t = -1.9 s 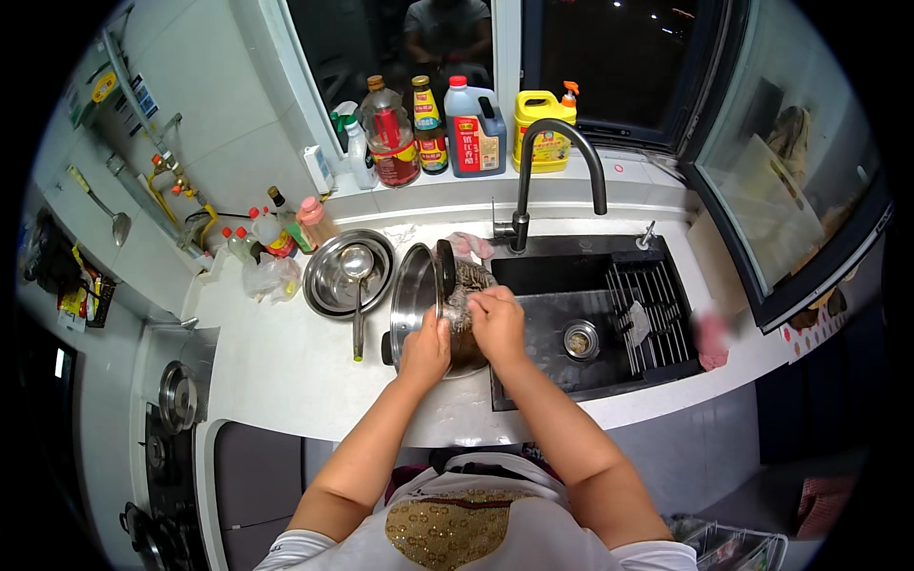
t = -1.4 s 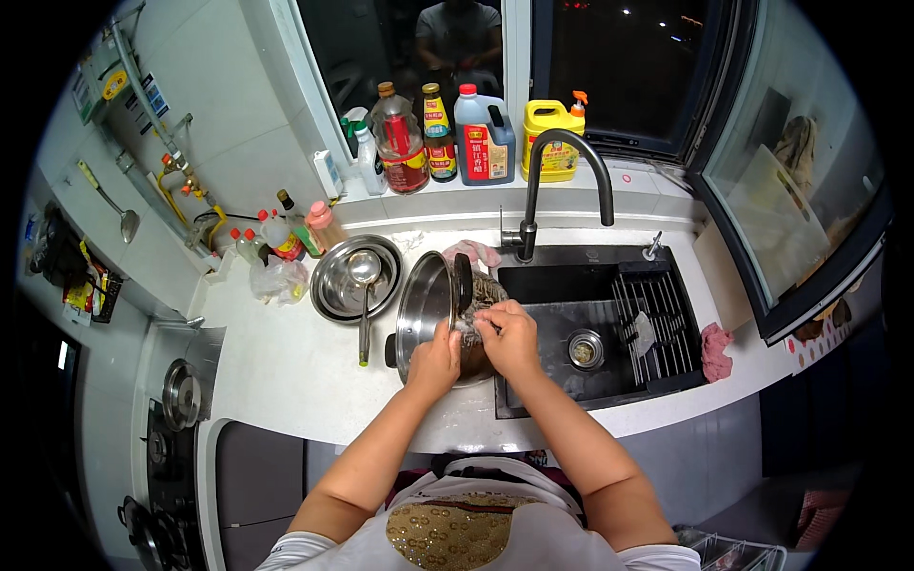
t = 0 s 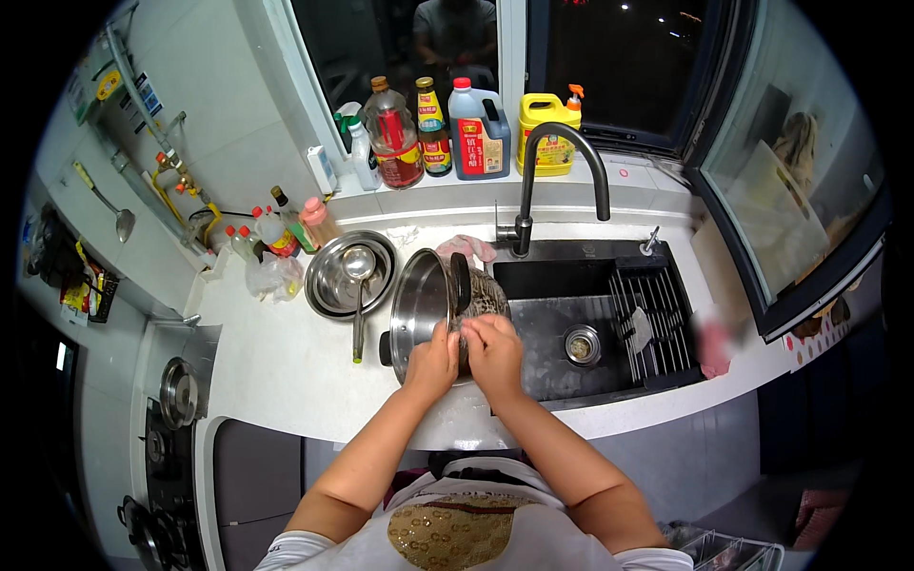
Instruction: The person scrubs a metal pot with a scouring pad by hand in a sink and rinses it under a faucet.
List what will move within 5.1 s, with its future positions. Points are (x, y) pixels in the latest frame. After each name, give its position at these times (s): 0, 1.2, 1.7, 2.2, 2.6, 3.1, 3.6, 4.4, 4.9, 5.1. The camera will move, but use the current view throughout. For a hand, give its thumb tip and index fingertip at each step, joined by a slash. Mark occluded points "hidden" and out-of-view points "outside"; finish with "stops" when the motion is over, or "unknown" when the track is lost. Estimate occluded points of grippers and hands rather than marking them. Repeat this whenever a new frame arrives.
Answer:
steel pot with black handles: (446, 313) (439, 311) (438, 311) (444, 340) (455, 345) (464, 349) (467, 351) stops
steel wool scouring pad: (464, 328) (486, 300) (497, 308) (508, 332) (524, 354) (509, 325) (521, 324) (521, 319) (536, 320) (521, 317)
left hand: (455, 336)/(446, 319) (446, 334)/(441, 320) (450, 333)/(442, 318) (477, 347)/(460, 321) (464, 316)/(456, 299) (463, 319)/(461, 298) (464, 321)/(462, 300) (473, 320)/(468, 300) (483, 322)/(478, 300) (473, 320)/(468, 299)
right hand: (469, 327)/(469, 320) (476, 300)/(478, 293) (484, 304)/(487, 294) (498, 326)/(498, 314) (515, 346)/(522, 337) (505, 335)/(505, 318) (522, 334)/(519, 323) (532, 323)/(529, 319) (543, 325)/(540, 321) (533, 323)/(530, 322)

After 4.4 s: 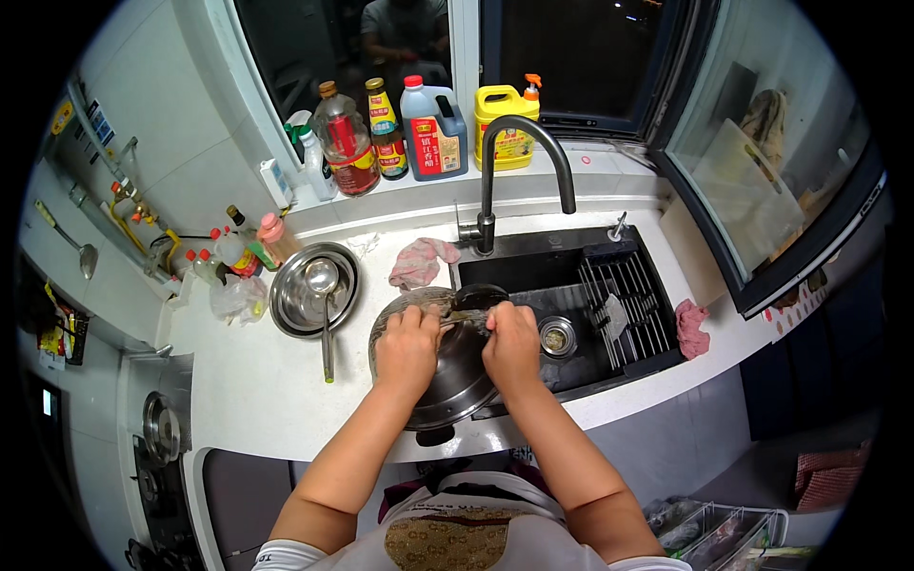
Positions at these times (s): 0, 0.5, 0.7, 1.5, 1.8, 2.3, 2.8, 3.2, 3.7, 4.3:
steel pot with black handles: (444, 360) (449, 360) (444, 360) (446, 359) (449, 361) (447, 360) (421, 345) (409, 341) (409, 349) (413, 351)
steel wool scouring pad: (491, 324) (507, 323) (491, 322) (458, 331) (489, 330) (483, 332) (486, 355) (444, 318) (438, 320) (425, 313)
left hand: (442, 329)/(435, 309) (452, 330)/(445, 308) (441, 330)/(434, 309) (444, 329)/(438, 309) (442, 330)/(436, 309) (428, 331)/(423, 310) (434, 358)/(400, 319) (425, 374)/(421, 383) (408, 349)/(392, 360) (403, 348)/(385, 358)
right hand: (503, 327)/(499, 324) (514, 327)/(511, 324) (505, 327)/(501, 326) (472, 334)/(467, 332) (497, 336)/(493, 333) (498, 334)/(494, 334) (473, 351)/(480, 350) (436, 321)/(436, 307) (432, 321)/(432, 299) (413, 314)/(423, 301)

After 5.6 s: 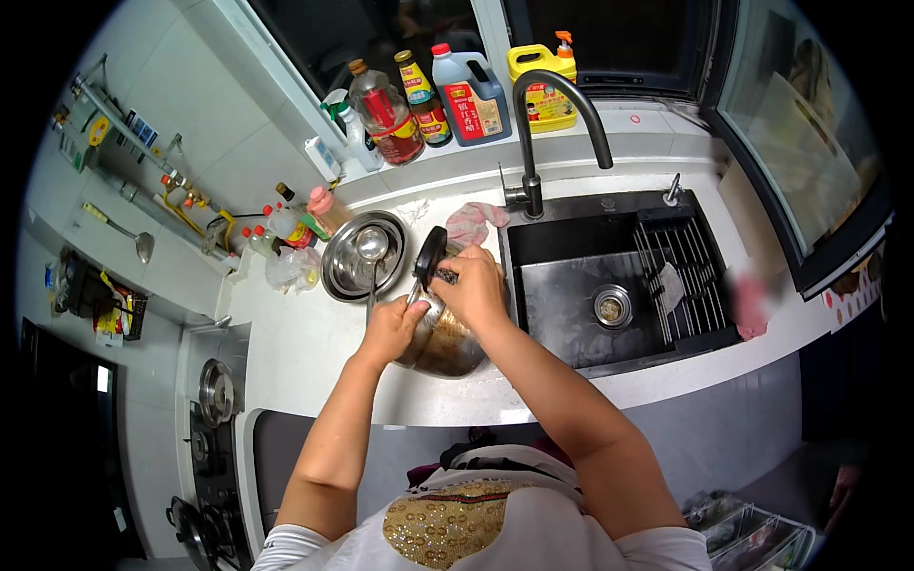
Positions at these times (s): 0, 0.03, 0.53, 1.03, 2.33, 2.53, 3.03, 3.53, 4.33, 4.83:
steel wool scouring pad: (447, 276) (445, 277) (455, 263) (451, 276) (432, 310) (431, 309) (434, 315) (443, 324) (457, 274) (455, 246)
left hand: (425, 301)/(413, 315) (425, 301)/(413, 314) (430, 311)/(418, 324) (434, 313)/(418, 327) (434, 324)/(427, 302) (436, 327)/(428, 305) (443, 335)/(430, 310) (457, 351)/(439, 326) (424, 317)/(420, 330) (425, 307)/(416, 322)
right hand: (436, 273)/(443, 262) (436, 275)/(443, 264) (439, 275)/(447, 261) (441, 281)/(447, 268) (438, 313)/(438, 305) (438, 311)/(437, 305) (436, 314)/(436, 307) (445, 324)/(444, 318) (441, 277)/(448, 265) (438, 260)/(449, 249)

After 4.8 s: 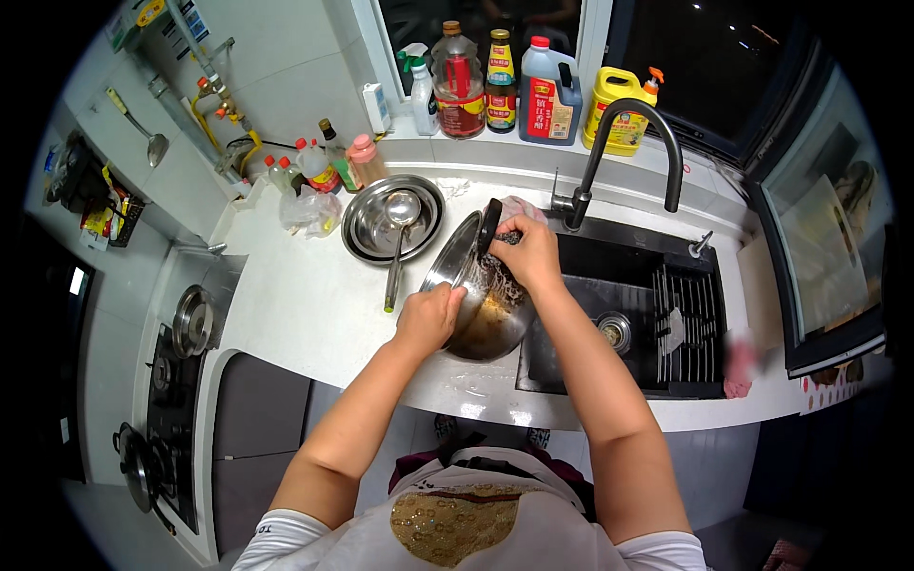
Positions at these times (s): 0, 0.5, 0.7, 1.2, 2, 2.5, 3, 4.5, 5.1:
steel wool scouring pad: (507, 238) (501, 252) (507, 245) (499, 249) (495, 254) (476, 290) (481, 306) (481, 328) (474, 326)
left hand: (462, 291)/(447, 303) (461, 294)/(444, 306) (461, 294)/(443, 306) (459, 295)/(442, 307) (455, 299)/(440, 311) (466, 309)/(453, 319) (466, 320)/(454, 328) (467, 337)/(455, 344) (469, 344)/(460, 342)
right hand: (487, 247)/(500, 239) (485, 257)/(498, 250) (485, 253)/(499, 248) (484, 254)/(497, 249) (482, 252)/(495, 248) (476, 289)/(478, 277) (476, 301)/(477, 291) (493, 334)/(491, 312) (490, 334)/(484, 309)

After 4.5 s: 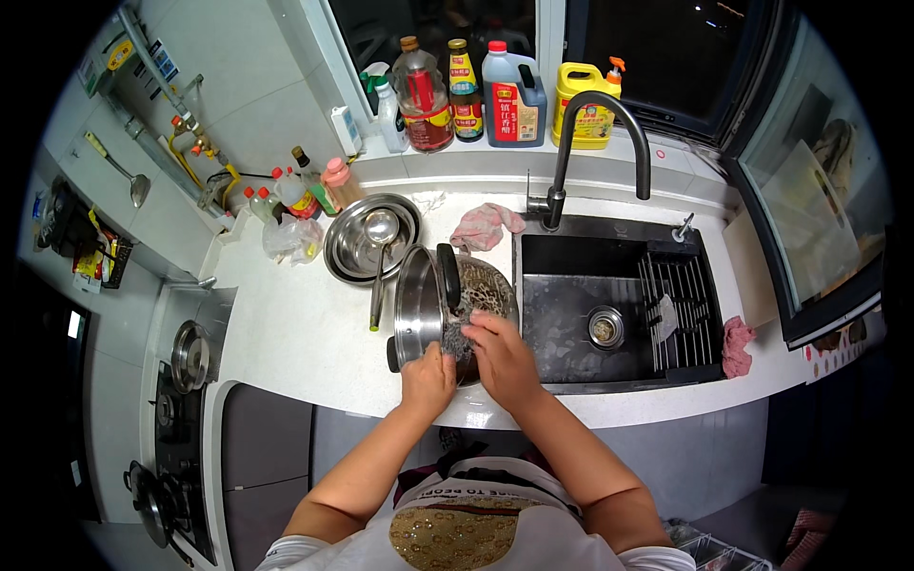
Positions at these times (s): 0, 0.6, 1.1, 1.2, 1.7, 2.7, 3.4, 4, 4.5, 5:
steel wool scouring pad: (461, 338) (455, 337) (450, 350) (453, 349) (449, 342) (465, 298) (470, 308) (467, 335) (470, 303) (467, 309)
left hand: (452, 348)/(441, 356) (455, 355)/(447, 353) (457, 358)/(447, 354) (456, 361)/(449, 353) (457, 371)/(442, 362) (439, 336)/(427, 344) (447, 344)/(434, 351) (448, 335)/(437, 343) stops
right hand: (475, 343)/(469, 322) (472, 343)/(462, 319) (466, 354)/(455, 332) (466, 351)/(455, 330) (458, 351)/(447, 330) (470, 308)/(459, 289) (471, 308)/(474, 297) (464, 324)/(470, 318) (476, 295)/(482, 287) (466, 301)/(473, 295)

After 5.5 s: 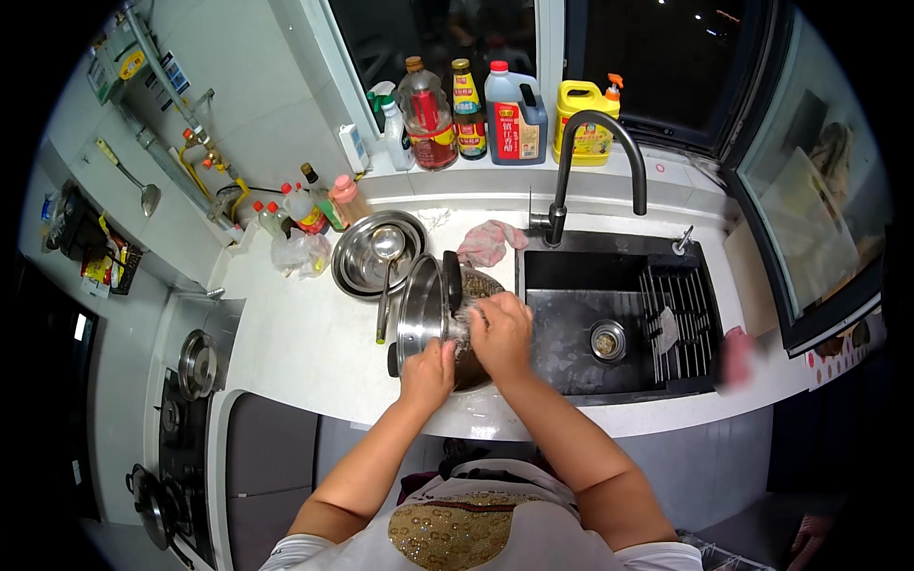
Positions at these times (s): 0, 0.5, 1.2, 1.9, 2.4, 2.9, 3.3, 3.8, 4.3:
steel wool scouring pad: (468, 318) (474, 321) (467, 327) (474, 335) (482, 333) (482, 323) (469, 345) (472, 315) (468, 324)
left hand: (451, 344)/(440, 355) (456, 343)/(444, 351) (453, 343)/(442, 352) (444, 354)/(432, 339) (440, 345)/(430, 302) (441, 353)/(436, 308) (455, 304)/(435, 310) (455, 313)/(434, 314) (457, 334)/(417, 293)
right hand: (474, 311)/(481, 305) (470, 314)/(477, 307) (472, 315)/(479, 308) (465, 326)/(471, 318) (467, 330)/(475, 321) (475, 322)/(481, 312) (458, 335)/(459, 330) (470, 313)/(471, 309) (470, 336)/(464, 322)

